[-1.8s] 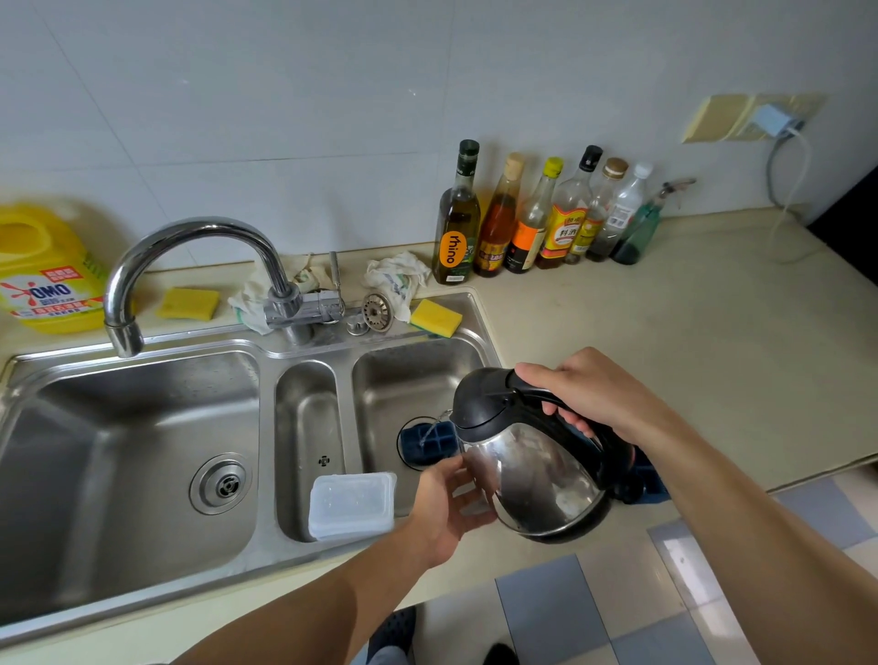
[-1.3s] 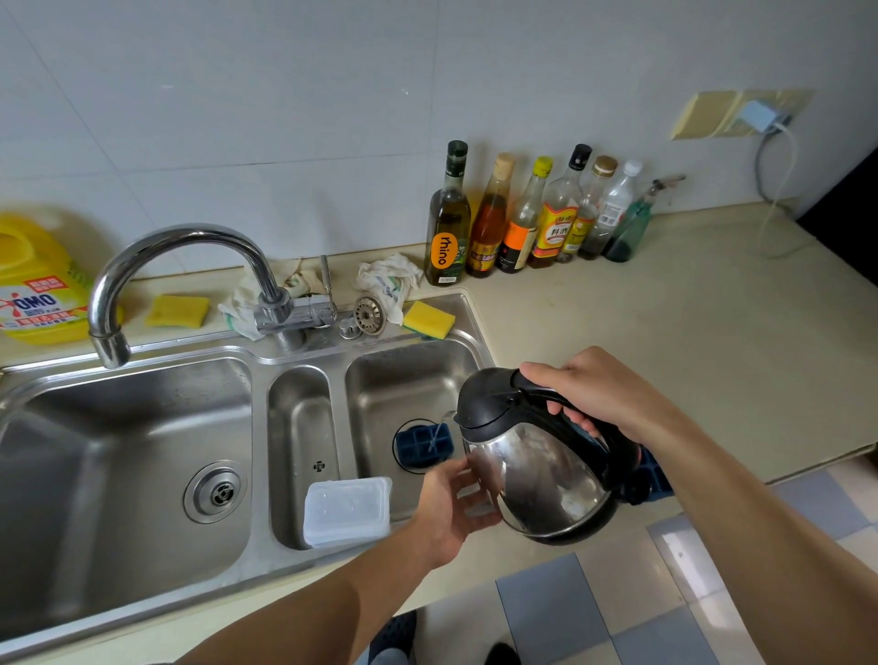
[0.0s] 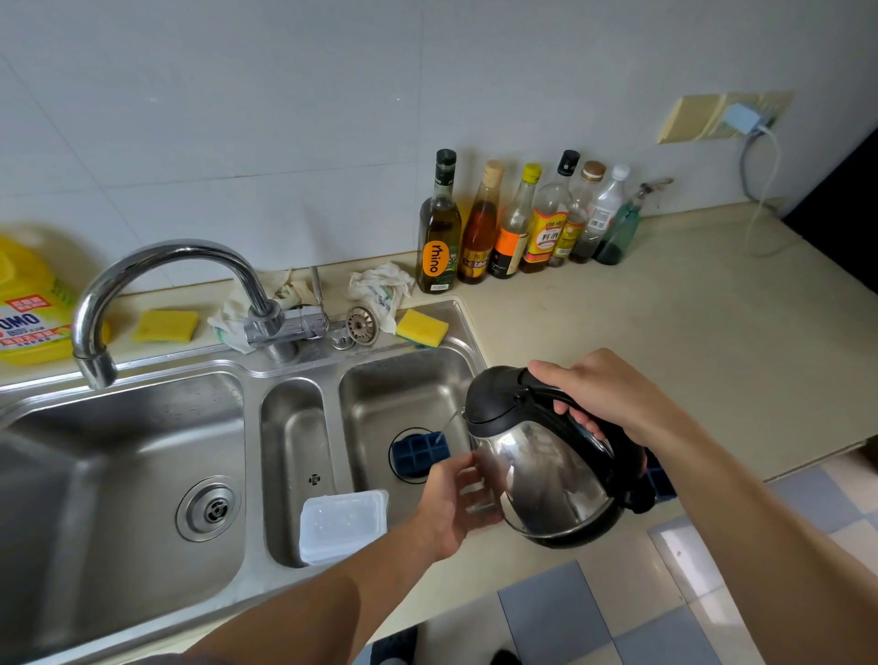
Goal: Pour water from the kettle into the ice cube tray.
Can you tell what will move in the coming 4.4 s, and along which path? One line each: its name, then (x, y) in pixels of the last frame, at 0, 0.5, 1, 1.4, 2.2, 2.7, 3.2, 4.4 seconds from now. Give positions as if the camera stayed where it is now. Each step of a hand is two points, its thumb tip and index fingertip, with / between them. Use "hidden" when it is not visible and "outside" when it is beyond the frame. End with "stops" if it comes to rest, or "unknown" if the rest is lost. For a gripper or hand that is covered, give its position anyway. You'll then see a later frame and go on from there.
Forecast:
steel kettle with black handle: (543, 459) (525, 452) (527, 454) (535, 458) (539, 337) (552, 309) stops
clear plastic tray lid: (343, 525) (343, 525) (343, 525) (343, 525) (343, 525) (343, 525) (343, 525) (421, 452)
left hand: (480, 461)/(498, 469) (461, 458)/(483, 464) (462, 462)/(483, 465) (469, 460)/(489, 468) (506, 332)/(518, 323) (525, 315)/(532, 304) (315, 454)/(313, 457) (393, 456)/(392, 452)
right hand: (531, 363)/(557, 410) (511, 358)/(537, 406) (511, 359)/(537, 407) (522, 362)/(548, 410) (587, 303)/(575, 344) (605, 293)/(609, 311) (399, 437)/(413, 450) (449, 444)/(450, 448)

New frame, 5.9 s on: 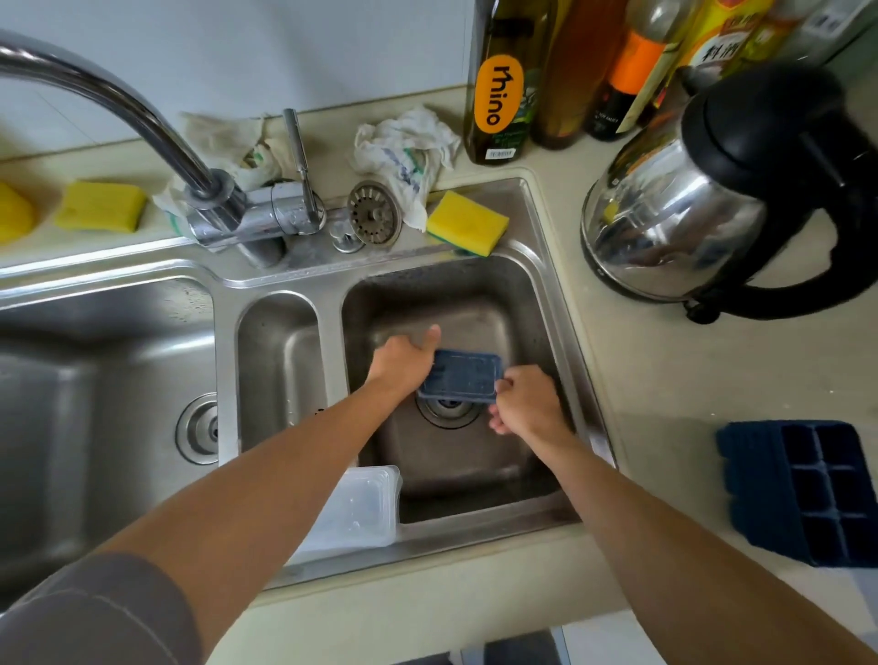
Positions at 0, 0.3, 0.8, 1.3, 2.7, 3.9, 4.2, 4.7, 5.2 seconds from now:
blue ice cube tray: (460, 378) (452, 372) (467, 353) (461, 268) (477, 215) (877, 365) outside stops
blue ice cube tray: (820, 491) (820, 491) (820, 491) (820, 491) (820, 491) (828, 493) (828, 496) outside outside
stack of blue ice cube trays: (775, 491) (775, 491) (775, 491) (775, 491) (775, 491) (775, 491) (775, 491) (813, 484) (827, 485)
clear plastic tray lid: (460, 376) (451, 368) (467, 348) (461, 261) (484, 199) outside outside stops
left hand: (434, 325)/(425, 354) (419, 296)/(423, 343) (425, 264)/(423, 320) (431, 100)/(420, 196) (453, 237)/(447, 173) (753, 441)/(758, 423) (748, 441)/(760, 422) (796, 454)/(793, 439) (852, 453)/(824, 444)
right hand: (494, 389)/(494, 390) (490, 349)/(496, 387) (477, 278)/(512, 373) (478, 273)/(481, 290) (481, 263)/(472, 210) outside outside outside outside

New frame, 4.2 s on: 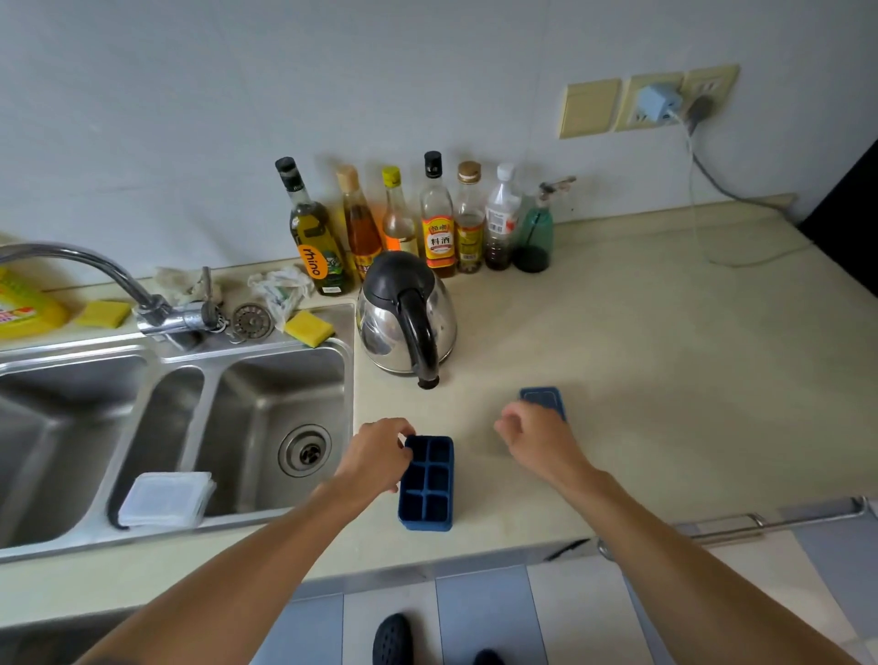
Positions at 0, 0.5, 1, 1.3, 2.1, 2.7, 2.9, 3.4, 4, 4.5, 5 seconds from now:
steel kettle with black handle: (405, 315) (405, 315) (405, 315) (405, 315) (405, 315) (405, 315) (405, 315) (405, 315) (389, 323) (320, 381) (327, 407)
blue ice cube tray: (427, 480) (449, 465) (457, 465) (435, 439) (305, 436) (319, 456) stops
stack of blue ice cube trays: (425, 500) (455, 488) (458, 487) (446, 453) stops
left hand: (398, 449)/(413, 440) (414, 454)/(411, 444) (423, 446)/(419, 444) (387, 421)/(386, 436) (257, 423)/(265, 426) (270, 440)/(276, 447) (262, 432)/(266, 438) (303, 379)/(312, 386) (290, 393)/(301, 395) (267, 388)/(285, 385) (258, 423)/(280, 424)
right hand: (502, 420)/(503, 427) (484, 466)/(482, 468) (495, 460)/(486, 465) (456, 416)/(448, 423) (307, 421)/(304, 412) (319, 441)/(321, 437) (306, 419)/(315, 409) (389, 297)/(402, 309) (409, 293)/(394, 342) (322, 311)/(319, 370) (267, 326)/(279, 380)

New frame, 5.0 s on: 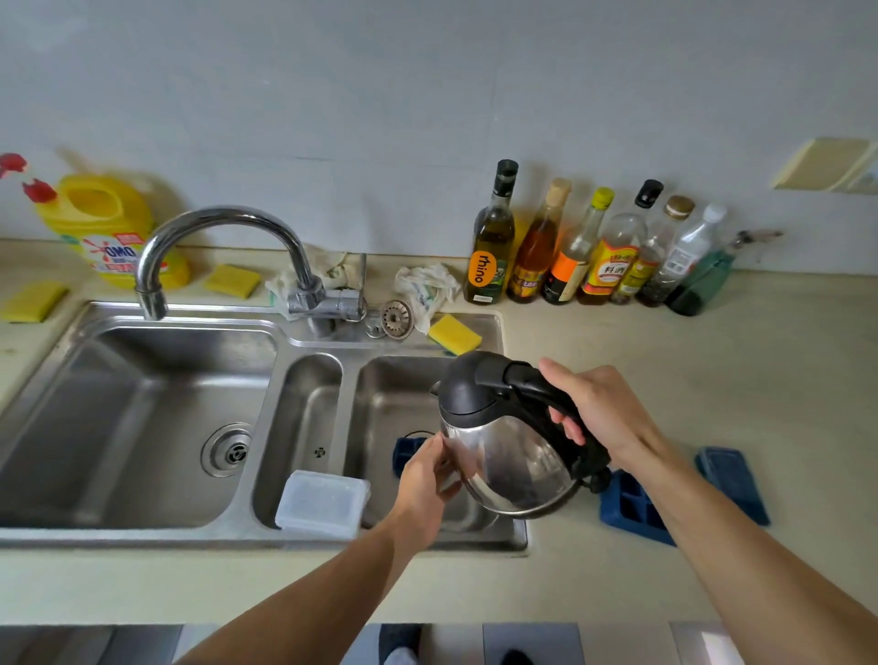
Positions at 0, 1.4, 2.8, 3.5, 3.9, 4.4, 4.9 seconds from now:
steel kettle with black handle: (510, 435) (509, 448) (512, 457) (529, 464) (546, 467) (555, 466) (552, 456)
left hand: (443, 443)/(465, 446) (436, 467)/(464, 469) (444, 479)/(470, 478) (457, 485)/(482, 482) (474, 488)/(501, 486) (479, 484)/(508, 481) (477, 470)/(503, 469)
right hand: (540, 358)/(547, 420) (493, 351)/(519, 408) (490, 357)/(518, 416) (509, 362)/(539, 421) (532, 361)/(560, 423) (544, 356)/(571, 418) (540, 345)/(567, 405)

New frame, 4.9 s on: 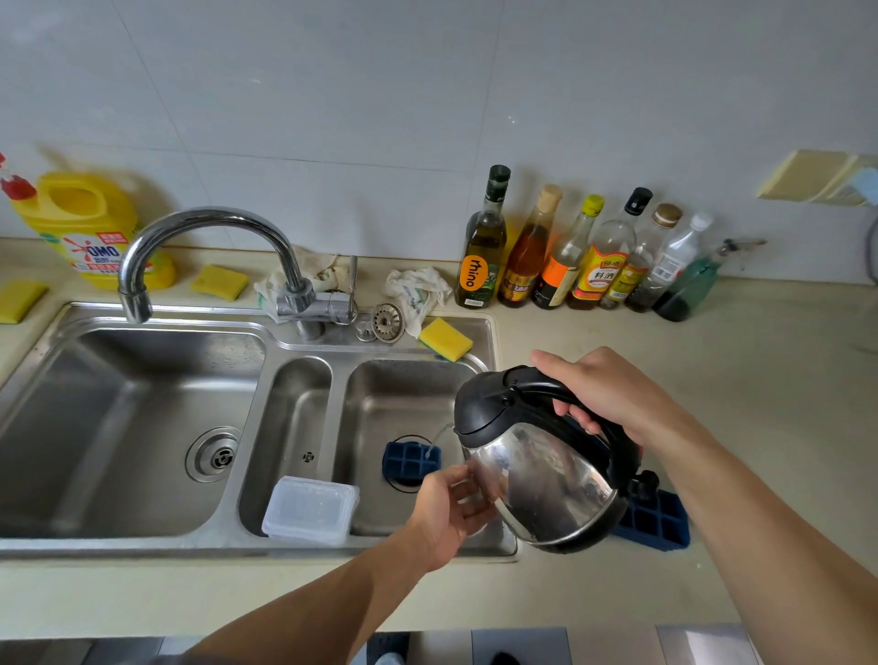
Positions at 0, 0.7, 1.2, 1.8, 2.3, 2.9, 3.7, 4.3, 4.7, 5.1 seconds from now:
steel kettle with black handle: (542, 461) (509, 445) (508, 447) (515, 417) (564, 360) (580, 341) stops
clear plastic tray lid: (310, 510) (310, 510) (310, 510) (310, 510) (310, 510) (310, 510) (317, 505) (410, 449) (414, 463) (413, 465)
left hand: (468, 476)/(494, 475) (437, 467)/(461, 462) (434, 468)/(459, 465) (441, 413)/(458, 419) (537, 336)/(536, 327) (468, 356)/(471, 368) (267, 516)/(261, 536) (376, 443)/(376, 438) (384, 453)/(380, 451) (384, 455)/(381, 454)
right hand: (532, 352)/(558, 412) (488, 337)/(517, 394) (487, 340)/(515, 394) (557, 331)/(559, 399) (640, 338)/(606, 377) (580, 347)/(580, 366) (341, 510)/(355, 512) (440, 448)/(438, 453) (438, 466)/(438, 460) (437, 461)/(441, 459)

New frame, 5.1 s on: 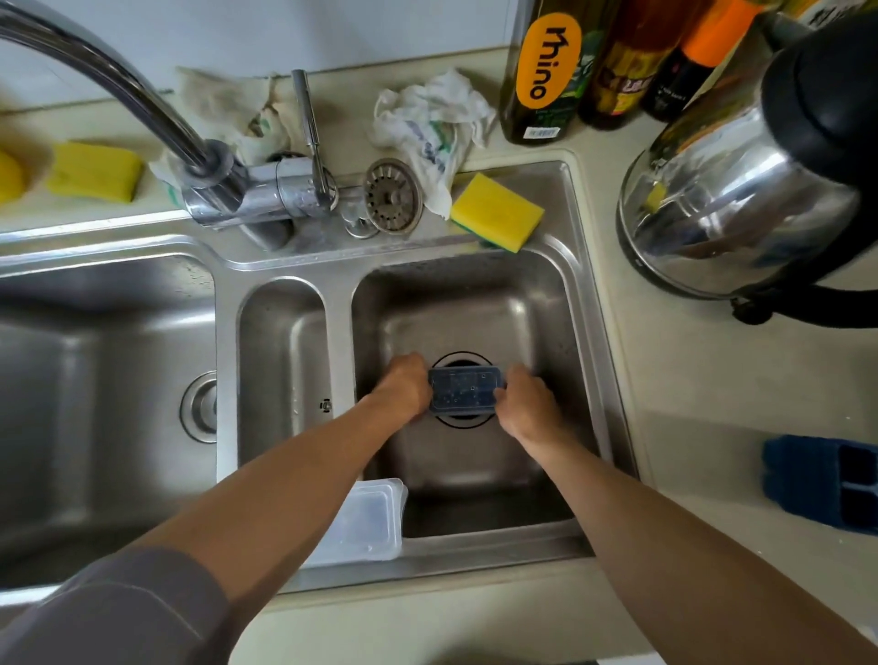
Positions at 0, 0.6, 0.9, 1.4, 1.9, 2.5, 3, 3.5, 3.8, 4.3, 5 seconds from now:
blue ice cube tray: (464, 391) (465, 393) (473, 381) (593, 312) outside (660, 251) (506, 255) outside (576, 142) (599, 253) hidden
clear plastic tray lid: (464, 388) (466, 389) (470, 371) (552, 284) (676, 128) (603, 217) (490, 227) outside (537, 140) (557, 225) hidden
left hand: (426, 388)/(420, 384) (433, 379)/(421, 383) (452, 296)/(446, 347) (665, 65)/(568, 145) unknown
right hand: (499, 387)/(503, 381) (496, 389)/(492, 389) (497, 381)/(500, 394) (634, 297)/(613, 319) outside/(862, 167) (714, 242)/(672, 304) (567, 277)/(537, 328) outside/(594, 84) (643, 152)/(590, 238) (644, 168)/(598, 215) unknown

